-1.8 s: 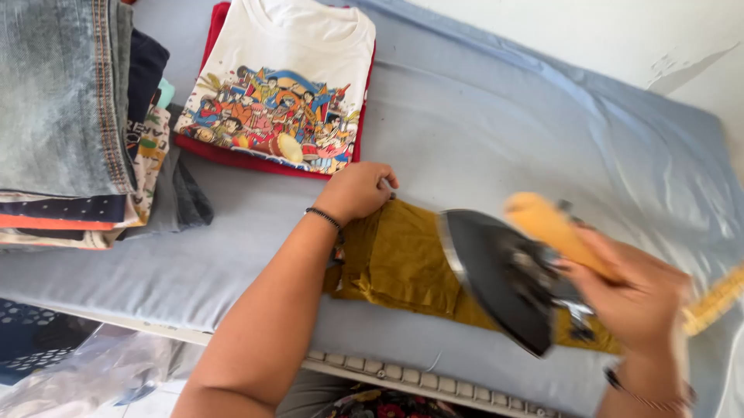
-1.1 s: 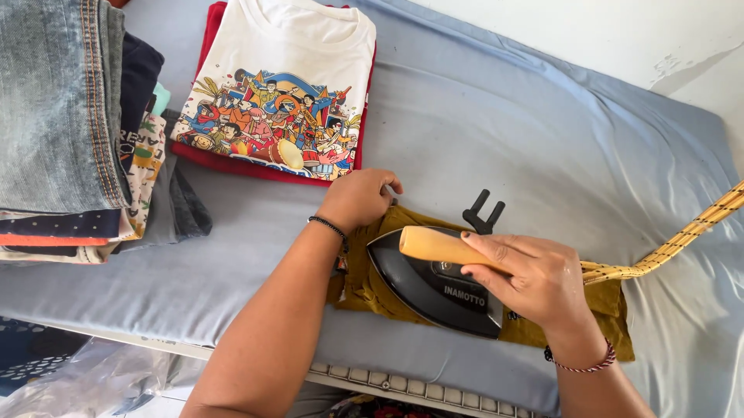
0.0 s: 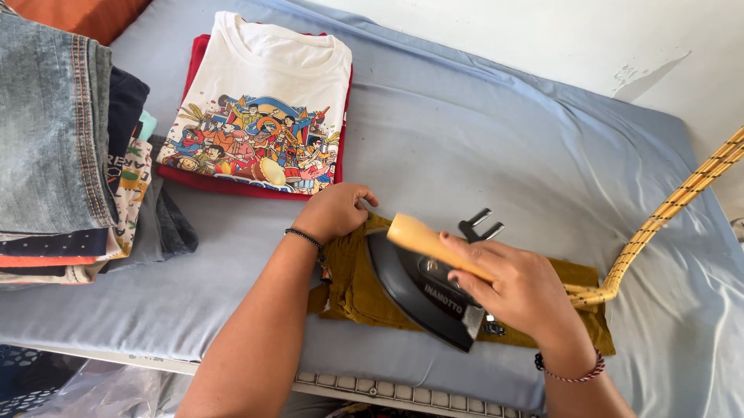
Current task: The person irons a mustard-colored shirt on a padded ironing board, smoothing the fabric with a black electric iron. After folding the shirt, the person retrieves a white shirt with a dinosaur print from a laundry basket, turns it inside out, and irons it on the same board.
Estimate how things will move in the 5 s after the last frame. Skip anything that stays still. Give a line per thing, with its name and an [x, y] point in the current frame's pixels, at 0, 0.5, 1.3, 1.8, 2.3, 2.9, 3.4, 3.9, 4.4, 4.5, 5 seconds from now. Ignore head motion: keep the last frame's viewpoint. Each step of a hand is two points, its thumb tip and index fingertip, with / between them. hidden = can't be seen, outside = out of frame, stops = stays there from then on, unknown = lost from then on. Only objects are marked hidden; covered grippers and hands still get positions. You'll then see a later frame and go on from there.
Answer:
black iron with wooden handle: [432, 281] [441, 274] [474, 292] [544, 308] [585, 321] [616, 316] [615, 322] [615, 323] [607, 298] [605, 297] [590, 291]
left hand: [360, 211]/[373, 203] [359, 211]/[374, 204] [403, 232]/[411, 185] [418, 261]/[431, 233] stops
right hand: [451, 277]/[442, 236] [462, 269]/[459, 227] [489, 287]/[491, 241] [566, 305]/[577, 261] [610, 321]/[621, 281] [644, 312]/[661, 281] [644, 323]/[655, 285] [637, 323]/[647, 286] [624, 292]/[643, 264] [621, 293]/[644, 266] [609, 291]/[628, 268]

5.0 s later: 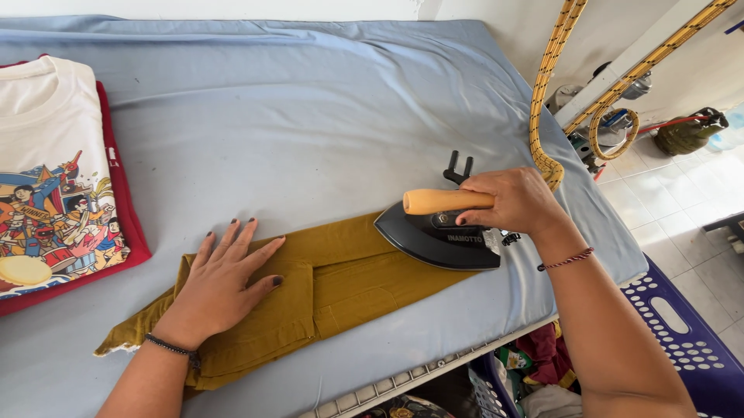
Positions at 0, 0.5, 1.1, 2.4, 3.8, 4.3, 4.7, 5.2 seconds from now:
black iron with wooden handle: [444, 230] [402, 232] [380, 234] [470, 220] [475, 264] [469, 238] [458, 268] [441, 248]
right hand: [457, 224]/[467, 193] [413, 225]/[420, 193] [390, 224]/[399, 195] [482, 202]/[506, 199] [497, 264]/[484, 223] [493, 230]/[487, 188] [484, 268]/[467, 221] [460, 237]/[461, 200]

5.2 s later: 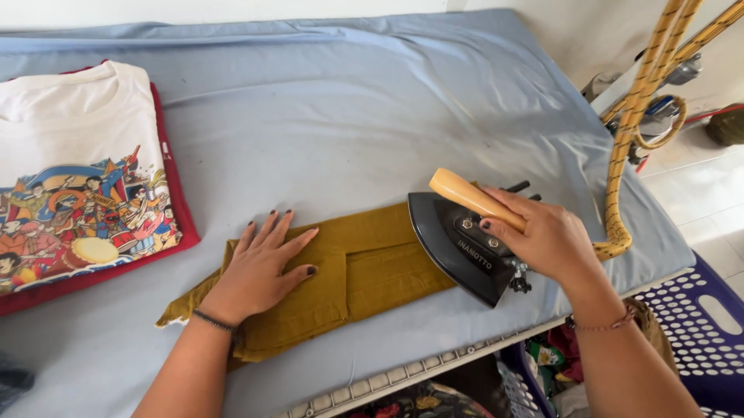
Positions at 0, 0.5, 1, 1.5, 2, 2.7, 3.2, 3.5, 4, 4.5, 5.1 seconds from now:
black iron with wooden handle: [467, 238] [437, 250] [453, 259] [505, 225] [506, 228] [440, 267] [394, 248] [407, 262] [468, 253] [528, 225] [545, 196]
right hand: [487, 227]/[489, 191] [458, 244]/[447, 196] [476, 257]/[460, 207] [525, 215]/[526, 171] [527, 221]/[526, 178] [459, 261]/[448, 213] [407, 235]/[389, 194] [424, 253]/[401, 208] [492, 247]/[476, 207] [551, 218]/[543, 187] [521, 233]/[520, 220]

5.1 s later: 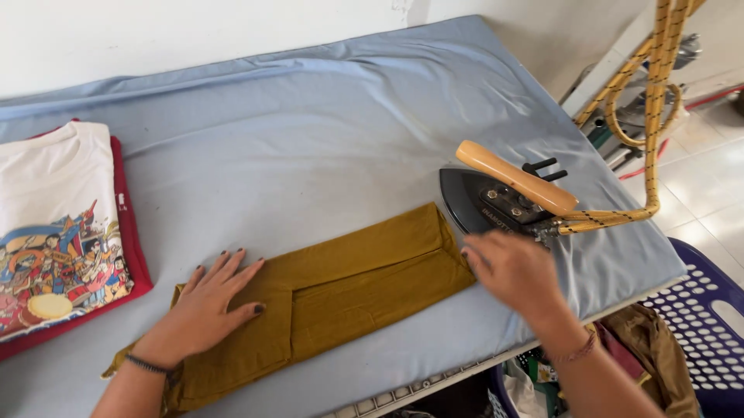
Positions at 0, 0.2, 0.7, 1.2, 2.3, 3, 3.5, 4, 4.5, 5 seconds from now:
mustard button-up shirt: [314, 302] [314, 302] [320, 296] [297, 297] [275, 302] [348, 309] [336, 334] [333, 316] [334, 327] [337, 326]
left hand: [257, 308]/[264, 256] [303, 271]/[301, 234] [420, 223]/[424, 217] [302, 228]/[319, 214] [211, 278]/[188, 207] [282, 283]/[273, 254] [245, 366]/[238, 363] [246, 376]/[239, 367] [250, 380]/[225, 345] [238, 372]/[233, 353]
right hand: [469, 250]/[468, 236] [450, 254]/[461, 246] [445, 260]/[459, 254] [326, 311]/[339, 280] [319, 260]/[315, 238] [391, 274]/[383, 254] [285, 312]/[264, 274] [301, 245]/[304, 240] [271, 336]/[268, 324] [268, 343]/[263, 338]

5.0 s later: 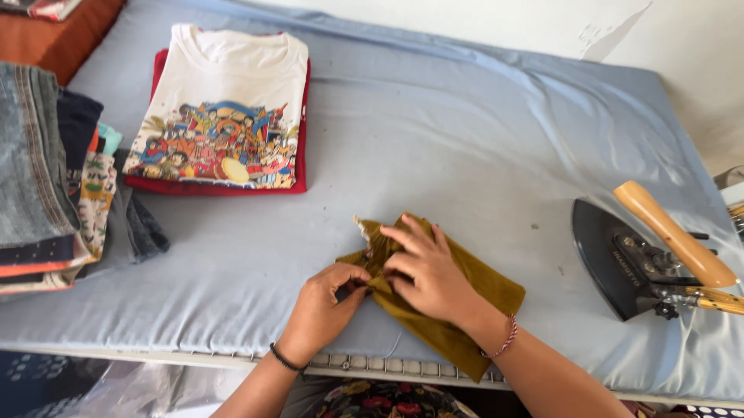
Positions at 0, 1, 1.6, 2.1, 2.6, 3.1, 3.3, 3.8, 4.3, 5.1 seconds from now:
mustard button-up shirt: [442, 295] [441, 294] [438, 288] [438, 288] [438, 288] [446, 288] [465, 283] [471, 257] [469, 258] [473, 244]
left hand: [364, 290]/[366, 273] [360, 289]/[367, 279] [384, 295]/[400, 267] [409, 284]/[415, 241] [403, 260]/[379, 209] [410, 256]/[402, 236] [423, 247]/[436, 227] [394, 157]/[393, 150] [426, 211]/[432, 188] [441, 232]/[472, 212]
right hand: [392, 279]/[392, 273] [401, 264]/[408, 263] [471, 255]/[473, 216] [446, 313]/[460, 264] [509, 301]/[514, 272] [502, 308]/[507, 292] [528, 293]/[531, 283] [443, 345]/[446, 316] [491, 209]/[477, 181] [501, 202]/[503, 196]

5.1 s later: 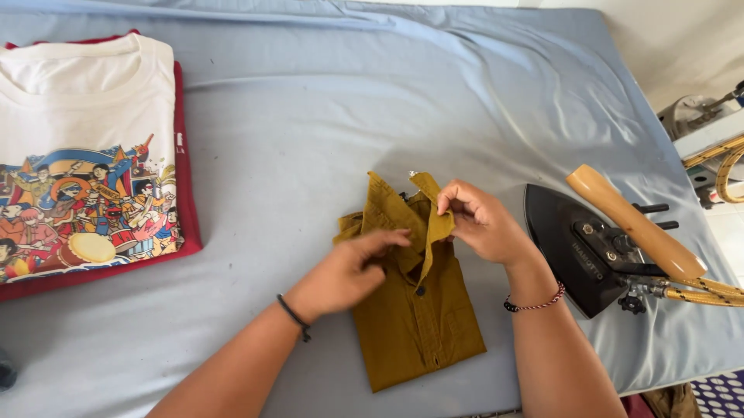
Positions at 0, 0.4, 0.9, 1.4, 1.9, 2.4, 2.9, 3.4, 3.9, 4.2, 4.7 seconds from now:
black iron with wooden handle: [595, 242] [595, 242] [595, 242] [595, 242] [587, 253] [563, 264] [475, 293] [453, 257] [449, 261] [420, 218] [403, 208]
left hand: [377, 272]/[408, 242] [413, 287]/[418, 256] [415, 287]/[390, 250] [409, 294]/[414, 230] [401, 293]/[403, 233] [387, 266]/[390, 221] [395, 277]/[389, 219] [395, 277]/[387, 218] [395, 282]/[376, 209] [345, 204]/[320, 154] [365, 224]/[326, 162]
right hand: [442, 220]/[442, 213] [433, 223]/[434, 215] [405, 242]/[404, 208] [392, 246]/[389, 206] [606, 233]/[639, 193] [593, 259]/[596, 206] [525, 289]/[514, 228] [473, 248]/[465, 193] [463, 253]/[445, 203] [438, 211]/[420, 164] [413, 197]/[397, 150]

